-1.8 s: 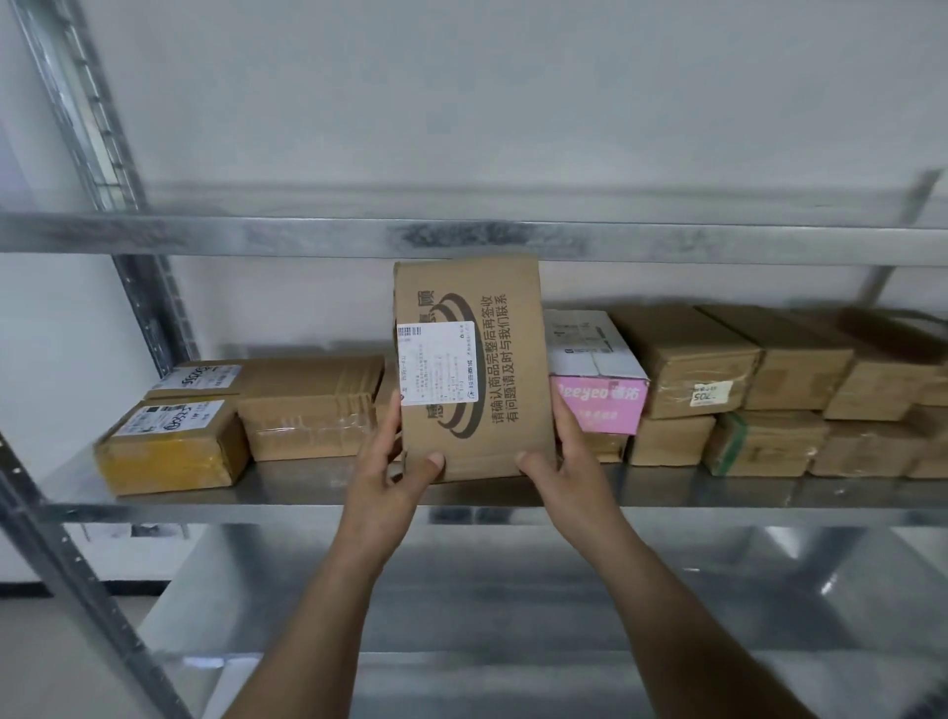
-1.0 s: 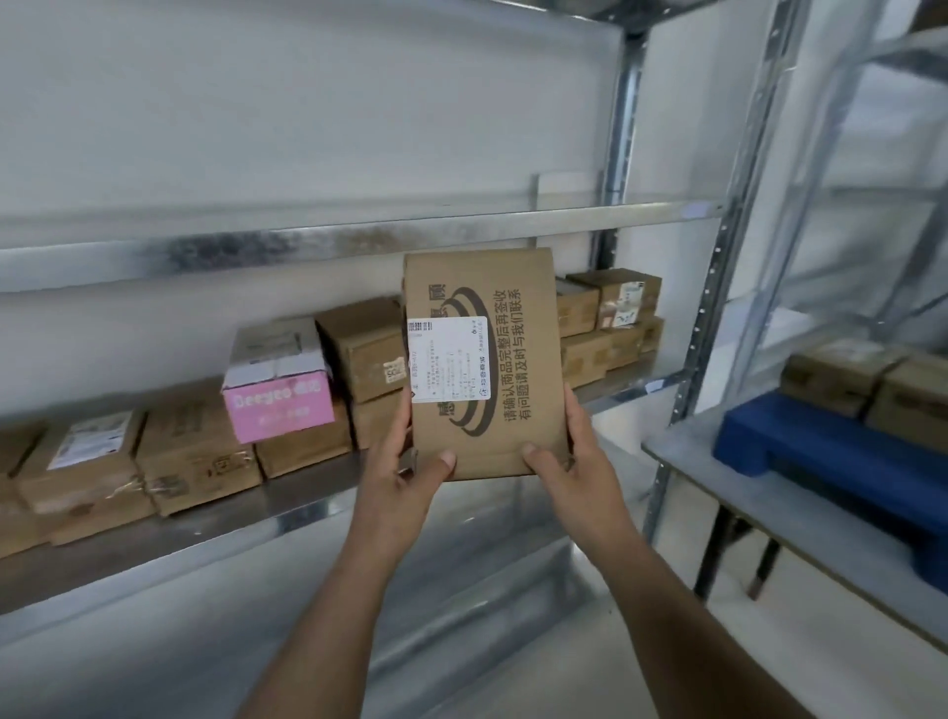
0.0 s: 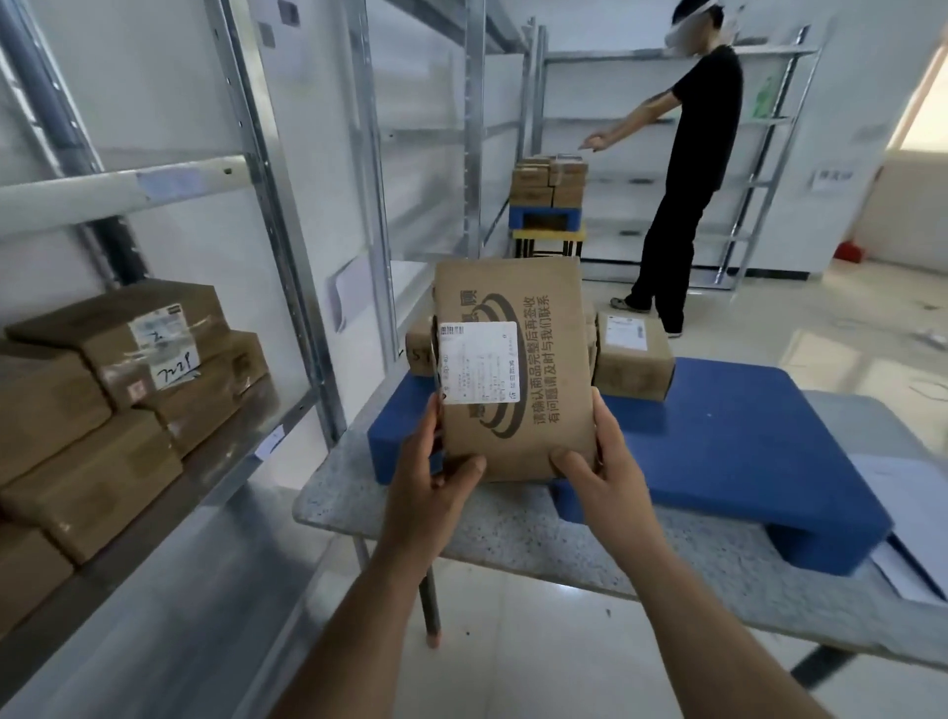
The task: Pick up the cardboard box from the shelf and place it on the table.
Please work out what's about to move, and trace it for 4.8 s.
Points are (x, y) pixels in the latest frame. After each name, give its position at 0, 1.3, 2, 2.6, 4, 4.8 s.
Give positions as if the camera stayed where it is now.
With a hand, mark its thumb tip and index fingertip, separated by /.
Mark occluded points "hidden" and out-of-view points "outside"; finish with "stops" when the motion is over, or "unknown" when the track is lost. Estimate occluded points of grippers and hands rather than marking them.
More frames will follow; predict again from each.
brown box with black swirl print: (515, 369) (765, 352) (719, 362) (712, 358) hidden hidden
left hand: (480, 456)/(437, 388) (756, 376)/(726, 349) (685, 346)/(667, 335) (666, 349)/(656, 335) (397, 614)/(328, 578) unknown
right hand: (558, 452)/(590, 383) (805, 383)/(817, 357) (751, 369)/(766, 359) (742, 361)/(763, 352) (483, 532)/(466, 478) unknown

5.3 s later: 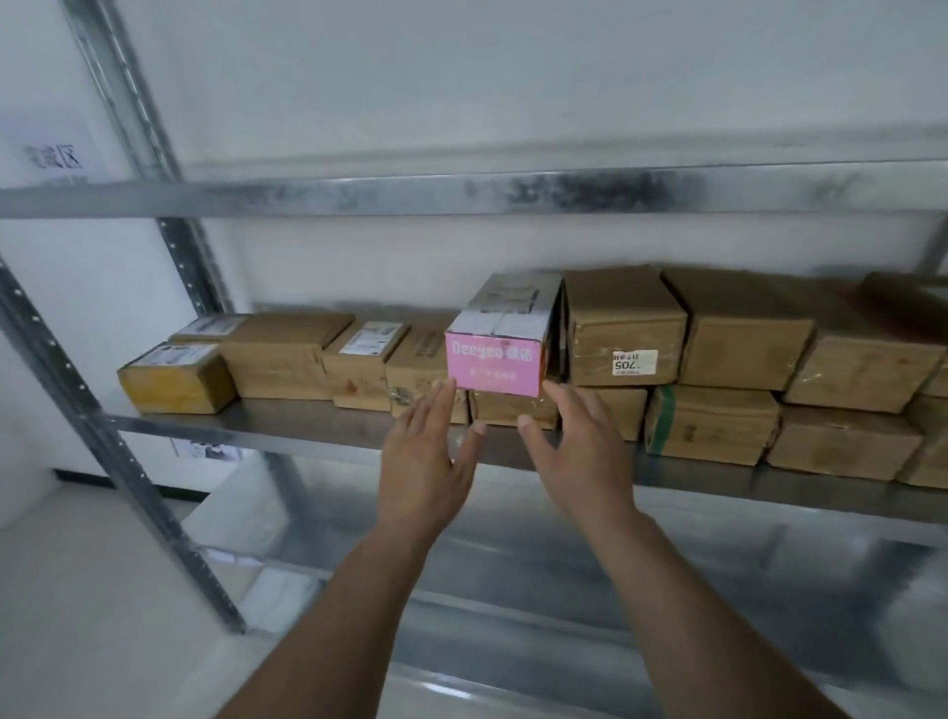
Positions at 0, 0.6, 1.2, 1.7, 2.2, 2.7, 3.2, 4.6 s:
white and pink box: (505, 332) (497, 323) (495, 315) (460, 348) (541, 424) outside hidden hidden
left hand: (478, 422)/(449, 376) (457, 318)/(436, 303) (454, 373)/(459, 339) (414, 424)/(412, 365) (463, 530)/(459, 438) outside unknown
right hand: (522, 414)/(543, 378) (526, 321)/(530, 342) (507, 377)/(521, 338) (459, 422)/(485, 381) (541, 551)/(588, 484) outside unknown

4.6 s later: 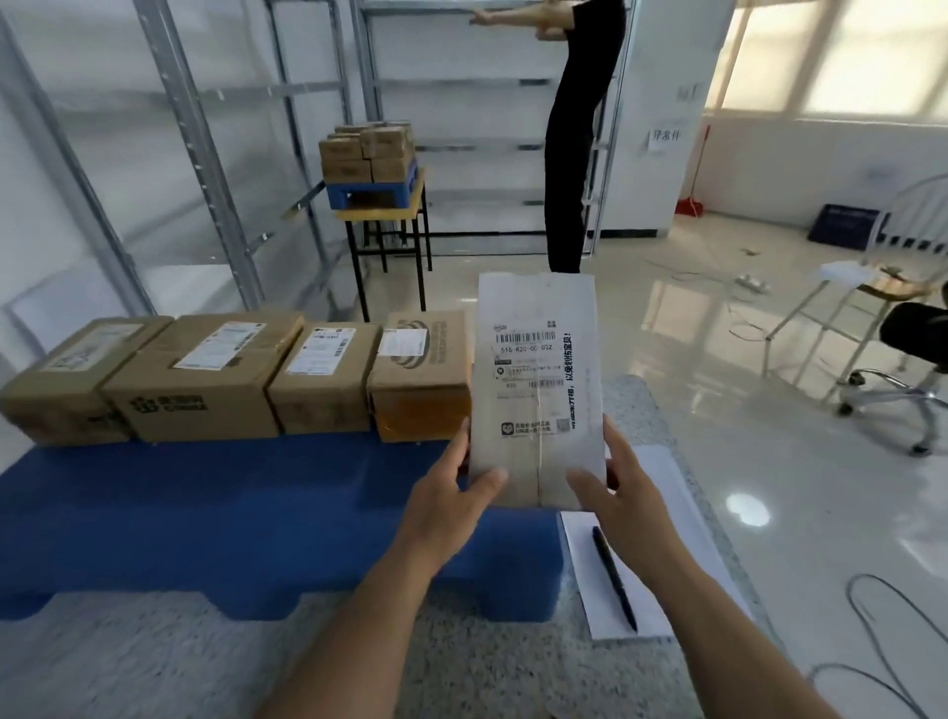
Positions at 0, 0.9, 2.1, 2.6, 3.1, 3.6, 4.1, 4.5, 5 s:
white and pink box: (536, 390) (507, 427) (505, 407) (502, 400) (493, 393) (487, 397) (493, 381) stops
left hand: (504, 467)/(479, 408) (474, 387)/(456, 376) (439, 371)/(429, 352) (442, 367)/(426, 338) (452, 388)/(434, 349) (452, 402)/(443, 372) (431, 420)/(401, 380) (335, 516)/(272, 482) outside
right hand: (573, 471)/(594, 410) (556, 388)/(551, 380) (526, 360)/(521, 358) (525, 353)/(544, 342) (539, 391)/(536, 379) (532, 400)/(533, 382) (483, 404)/(487, 360) (385, 468)/(386, 418) outside

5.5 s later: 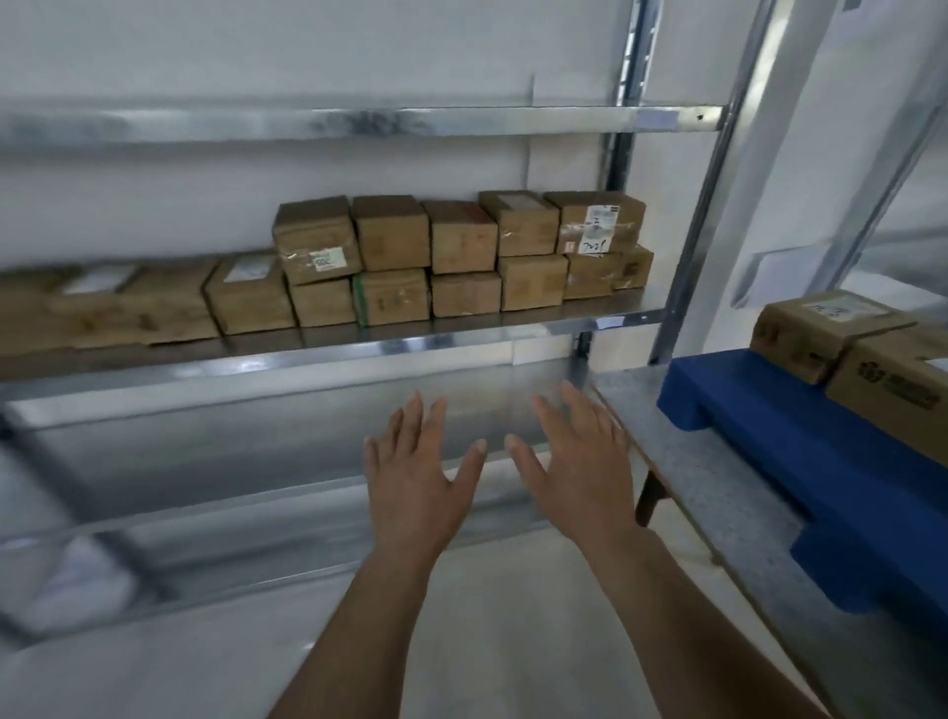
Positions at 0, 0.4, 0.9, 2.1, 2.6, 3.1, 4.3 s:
long brown box with small 705 label: (315, 239) (315, 239) (315, 239) (318, 246) (305, 225) (344, 242) (703, 310)
left hand: (476, 441)/(435, 391) (340, 416)/(295, 380) (355, 303)/(320, 281) (266, 215)/(264, 229) (262, 245)/(258, 224) (296, 285)/(280, 252) (644, 319)/(650, 292)
right hand: (509, 434)/(534, 389) (362, 403)/(382, 359) (366, 293)/(381, 265) (321, 212)/(332, 226) (318, 238)/(331, 215) (366, 281)/(383, 243) (714, 359)/(751, 334)

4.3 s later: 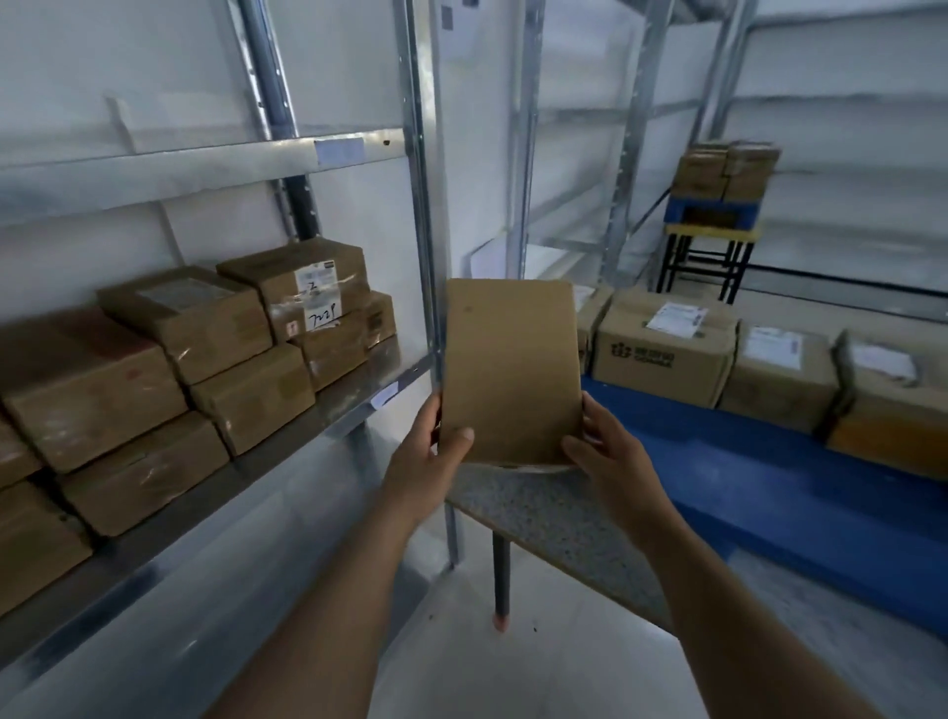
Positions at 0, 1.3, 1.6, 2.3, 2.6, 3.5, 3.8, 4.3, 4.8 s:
left hand: (468, 423)/(453, 379) (485, 412)/(488, 389) (482, 408)/(484, 401) (466, 413)/(463, 389) (422, 437)/(407, 411) (130, 600)/(55, 579) outside outside outside
right hand: (565, 437)/(578, 388) (535, 430)/(555, 398) (532, 425)/(549, 411) (533, 425)/(556, 409) (508, 436)/(522, 424) (223, 528)/(244, 490) (95, 558)/(127, 512) outside/(24, 414) outside

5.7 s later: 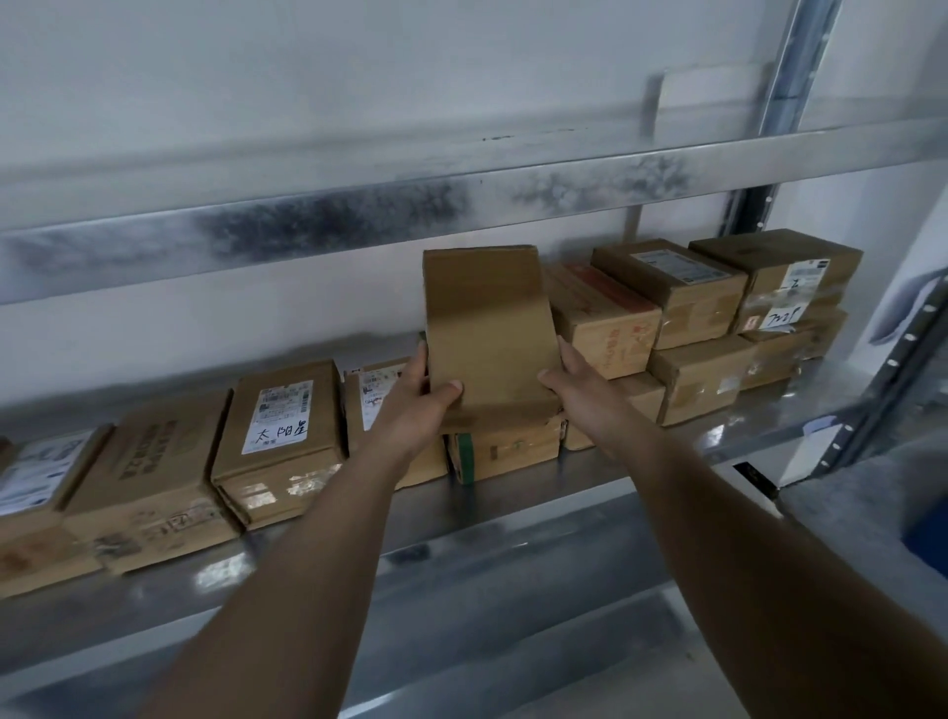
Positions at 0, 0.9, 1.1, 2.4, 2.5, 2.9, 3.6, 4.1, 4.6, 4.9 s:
plain brown cardboard box: (490, 338) (757, 383) (870, 406) outside outside outside outside stops
left hand: (458, 376)/(437, 334) (750, 494)/(700, 404) (874, 529)/(828, 429) outside outside outside outside outside (923, 477)/(888, 420) (717, 407)/(710, 368)
right hand: (538, 366)/(532, 334) (894, 493)/(918, 414) outside outside outside outside outside outside outside (771, 379)/(775, 357)

